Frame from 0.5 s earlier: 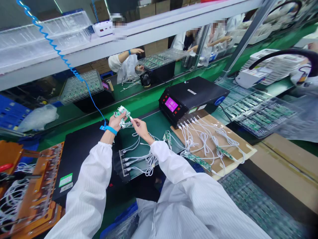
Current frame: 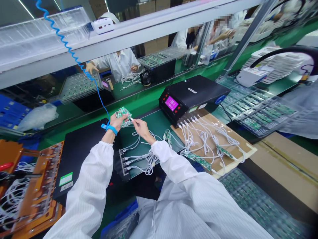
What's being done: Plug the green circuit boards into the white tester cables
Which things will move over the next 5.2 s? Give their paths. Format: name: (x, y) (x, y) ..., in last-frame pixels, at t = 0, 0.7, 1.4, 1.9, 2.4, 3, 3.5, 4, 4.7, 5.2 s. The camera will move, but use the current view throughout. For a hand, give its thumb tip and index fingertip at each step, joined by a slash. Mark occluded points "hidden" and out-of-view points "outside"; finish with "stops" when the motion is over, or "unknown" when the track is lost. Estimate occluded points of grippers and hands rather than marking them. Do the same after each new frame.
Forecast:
green circuit board: (124, 114) (125, 111) (126, 114) (129, 114) (130, 115) (131, 116) (131, 117) (131, 116) (119, 122) hidden
left hand: (131, 114)/(124, 114) (130, 110)/(123, 112) (134, 112)/(129, 112) (137, 113)/(133, 116) (138, 115)/(133, 117) (138, 116)/(134, 118) (140, 118)/(135, 119) (139, 115)/(137, 119) (116, 109)/(117, 113) (129, 118)/(128, 116)
right hand: (132, 120)/(131, 126) (133, 120)/(130, 117) (145, 113)/(143, 111) (140, 115)/(138, 114) (139, 115)/(139, 116) (139, 116)/(139, 118) (138, 118)/(137, 120) (140, 118)/(138, 117) (133, 124)/(132, 124) unknown

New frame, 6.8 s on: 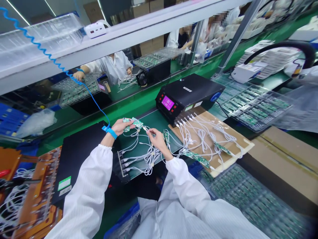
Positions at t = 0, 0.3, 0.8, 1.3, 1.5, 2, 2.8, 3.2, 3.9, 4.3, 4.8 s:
left hand: (136, 122)/(134, 121) (136, 122)/(133, 121) (137, 121)/(134, 121) (138, 122)/(134, 123) (138, 122)/(134, 123) (138, 123)/(134, 124) (142, 131)/(137, 125) (144, 132)/(140, 129) (147, 133)/(141, 131) (148, 133)/(141, 131) (142, 130)/(137, 129)
right hand: (147, 131)/(147, 133) (146, 132)/(146, 134) (147, 132)/(146, 133) (146, 132)/(145, 133) (146, 131)/(145, 133) (145, 130)/(144, 132) (146, 132)/(143, 129) (147, 133)/(145, 131) (146, 132)/(144, 134) (147, 131)/(146, 133) (142, 135)/(140, 132)

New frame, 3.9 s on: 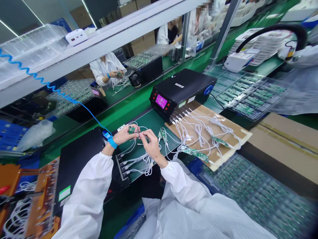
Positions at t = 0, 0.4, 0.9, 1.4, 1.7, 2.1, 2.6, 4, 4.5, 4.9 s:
green circuit board: (133, 130) (133, 130) (128, 128) (136, 137) stops
green circuit board: hidden hidden hidden (123, 129) (125, 129) (128, 130) (133, 131) (127, 128) stops
white tester cable: hidden hidden hidden (151, 150) (149, 151) (145, 151) (145, 154) (142, 147) stops
left hand: (141, 136)/(135, 133) (142, 135)/(136, 133) (136, 133)/(132, 132) (129, 131)/(125, 130) (131, 132)/(126, 133) (131, 133)/(126, 133) (131, 119)/(135, 124) (120, 119)/(125, 122) (122, 119)/(124, 124) (122, 119)/(126, 124)
right hand: (140, 135)/(139, 136) (141, 133)/(140, 135) (137, 138)/(134, 135) (152, 143)/(151, 144) (149, 147)/(149, 146) (144, 150)/(143, 149) (138, 153)/(138, 153) (136, 143)/(135, 144) stops

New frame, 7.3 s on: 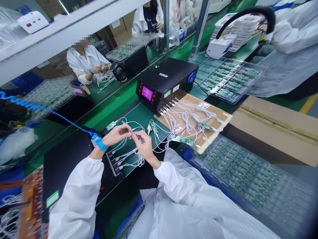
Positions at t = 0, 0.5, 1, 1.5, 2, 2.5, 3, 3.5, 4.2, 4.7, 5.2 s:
green circuit board: (124, 131) (126, 133) (121, 135) (119, 142) (118, 145) stops
left hand: (133, 134)/(132, 133) (133, 136)/(132, 134) (129, 137)/(129, 135) (120, 147)/(123, 141) (122, 137)/(121, 137) (89, 154)/(87, 147) (93, 189)/(85, 169) (96, 187)/(86, 169) unknown
right hand: (133, 136)/(131, 135) (132, 136)/(131, 137) (131, 140)/(128, 137) (122, 158)/(117, 153) (166, 171)/(163, 172) (170, 159)/(167, 157) (160, 156)/(161, 153) unknown

